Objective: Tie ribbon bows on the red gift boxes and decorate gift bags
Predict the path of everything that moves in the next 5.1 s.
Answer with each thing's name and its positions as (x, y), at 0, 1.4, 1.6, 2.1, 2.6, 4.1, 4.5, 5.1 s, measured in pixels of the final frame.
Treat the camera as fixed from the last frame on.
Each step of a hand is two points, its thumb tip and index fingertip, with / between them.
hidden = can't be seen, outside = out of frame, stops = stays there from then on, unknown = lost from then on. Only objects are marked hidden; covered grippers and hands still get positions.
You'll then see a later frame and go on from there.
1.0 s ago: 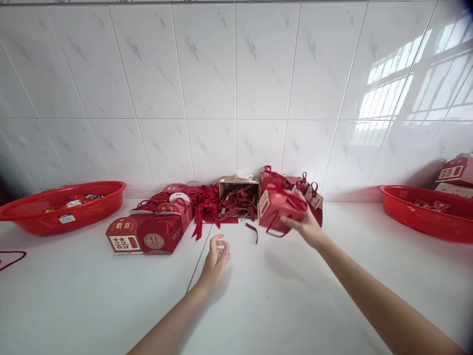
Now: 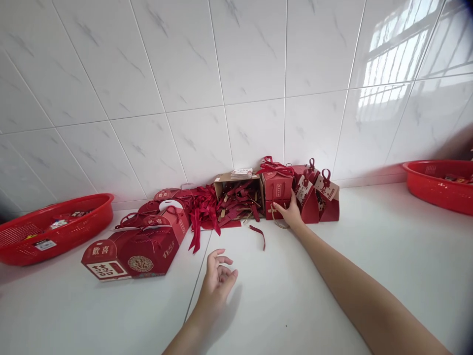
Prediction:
red satin ribbon: hidden hidden hidden hidden (187, 242) (198, 252) (196, 256) (219, 272)
left hand: (234, 268)/(224, 254) (234, 269)/(225, 254) (235, 270)/(225, 254) (232, 272)/(227, 255) (117, 269)/(107, 271) (207, 274)/(204, 265) (203, 275)/(198, 266) (231, 299)/(230, 292)
right hand: (274, 202)/(290, 187) (270, 199)/(288, 184) (270, 200)/(288, 184) (267, 204)/(281, 187) (229, 270)/(221, 267) (242, 312)/(228, 296) (242, 313)/(228, 298) (241, 310)/(225, 284)

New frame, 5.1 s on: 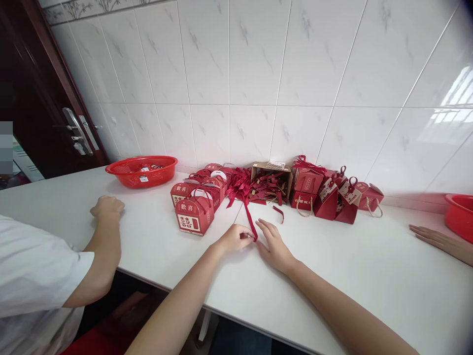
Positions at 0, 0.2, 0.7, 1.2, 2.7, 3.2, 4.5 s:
red gift box with rope handles: (194, 215) (194, 215) (198, 214) (253, 232) (277, 228) (277, 227) (290, 208)
red satin ribbon: (250, 219) (250, 216) (301, 184) (360, 253) (333, 243) (331, 242) (313, 208)
left hand: (254, 236)/(253, 234) (257, 234)/(255, 235) (206, 203)/(187, 196) (249, 214)/(248, 205) (278, 216)/(282, 217) (278, 216)/(285, 218) (271, 198)/(260, 189)
right hand: (260, 243)/(253, 226) (259, 242)/(251, 240) (322, 178)/(320, 183) (341, 182)/(334, 186) (308, 209)/(305, 215) (302, 213)/(302, 220) (319, 178)/(317, 186)

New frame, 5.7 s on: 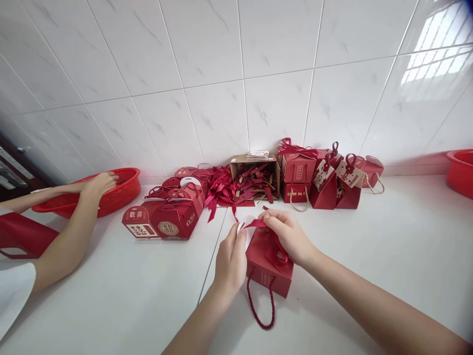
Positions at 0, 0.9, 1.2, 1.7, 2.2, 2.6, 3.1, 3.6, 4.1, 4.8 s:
red gift box with rope handles: (269, 262) (270, 267) (270, 269) (270, 264) (280, 292) (280, 304) (280, 310) stops
red satin ribbon: (275, 247) (275, 252) (275, 254) (301, 267) (333, 303) (302, 281) (287, 269) (288, 265) (267, 271) (311, 299)
left hand: (246, 227)/(254, 228) (240, 223)/(246, 241) (245, 225)/(246, 239) (227, 221)/(228, 226) (262, 265)/(249, 274) (250, 277)/(222, 298) (234, 266)/(226, 276) (233, 282)/(240, 281) (186, 254)/(192, 262) (228, 203)/(238, 195)
right hand: (262, 218)/(267, 230) (258, 234)/(263, 242) (255, 231)/(261, 241) (288, 211)/(287, 206) (293, 274)/(287, 253) (305, 263)/(328, 281) (315, 261)/(324, 270) unknown

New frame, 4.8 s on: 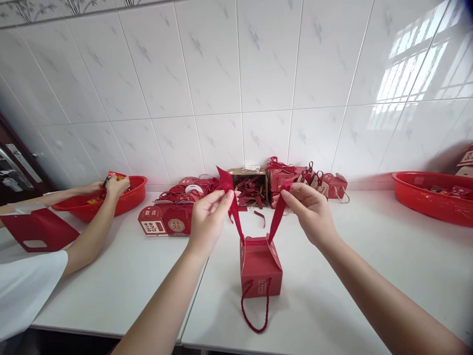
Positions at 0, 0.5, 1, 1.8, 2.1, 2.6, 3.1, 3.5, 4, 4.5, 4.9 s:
red satin ribbon: (271, 237) (271, 235) (272, 237) (260, 215) (256, 214) (261, 245) (262, 250) (260, 252) (262, 253) (262, 253) (273, 244)
left hand: (233, 192)/(238, 191) (242, 190)/(249, 191) (242, 185)/(246, 191) (255, 206)/(246, 197) (250, 204)/(248, 191) (193, 248)/(193, 245) (230, 247)/(231, 245) (251, 253)/(249, 245) (255, 252)/(239, 255) (253, 252)/(235, 247) (270, 252)/(266, 248)
right hand: (282, 194)/(283, 193) (277, 181)/(276, 182) (275, 186)/(275, 190) (272, 199)/(265, 208) (270, 208)/(256, 212) (321, 234)/(322, 243) (286, 248)/(282, 227) (265, 264)/(256, 236) (268, 249)/(278, 250) (277, 241)/(292, 258) (280, 241)/(278, 247)

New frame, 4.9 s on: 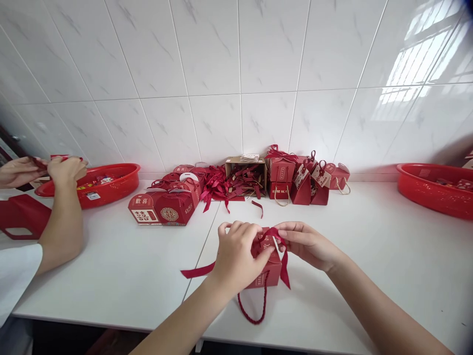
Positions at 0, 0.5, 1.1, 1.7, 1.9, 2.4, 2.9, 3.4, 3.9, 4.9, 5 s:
red gift box with rope handles: (262, 261) (262, 262) (259, 261) (256, 263) (255, 262) (257, 262) (257, 261) (259, 261) (259, 262) (257, 284) (257, 284)
red satin ribbon: (271, 236) (260, 230) (255, 233) (246, 236) (249, 233) (253, 234) (253, 233) (254, 237) (257, 232) (264, 262) (263, 262)
left hand: (267, 244)/(262, 240) (253, 230)/(253, 230) (244, 235)/(236, 249) (257, 211)/(254, 234) (266, 201)/(268, 209) (247, 239)/(246, 245) (245, 242)/(246, 246) (246, 239)/(247, 241) (254, 242)/(256, 240) (252, 258)/(261, 258) (250, 258)/(260, 258)
right hand: (278, 233)/(276, 239) (262, 234)/(256, 235) (258, 231)/(257, 245) (254, 242)/(246, 244) (252, 243)/(249, 249) (256, 237)/(254, 240) (259, 239)/(250, 237) (258, 238)/(256, 248) (257, 235)/(251, 242) (270, 255)/(259, 233) (268, 257)/(254, 246)

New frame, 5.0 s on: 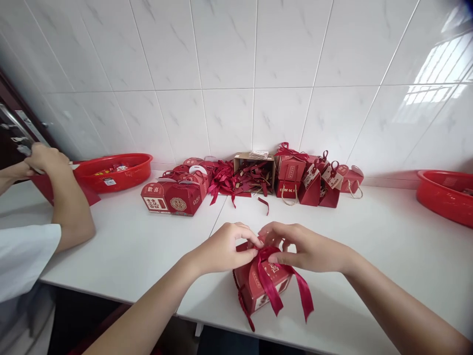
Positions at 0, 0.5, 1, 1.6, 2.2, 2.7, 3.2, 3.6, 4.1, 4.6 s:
red gift box with rope handles: (261, 275) (262, 271) (263, 270) (264, 266) (265, 269) (266, 269) stops
left hand: (254, 251)/(264, 252) (243, 247)/(251, 251) (249, 254)/(250, 251) (250, 253)/(252, 251) (263, 263)/(256, 259) (265, 262)/(263, 259) (262, 267)/(253, 254) (263, 251)/(250, 257) (266, 249)/(248, 249) (267, 249)/(250, 255)
right hand: (272, 252)/(259, 239) (286, 254)/(251, 262) (282, 259)/(256, 270) (276, 264)/(258, 271) (277, 263)/(259, 273) (275, 267)/(260, 275) (275, 265)/(258, 273) (276, 266)/(259, 273) (278, 266)/(261, 273) (283, 238)/(289, 241)

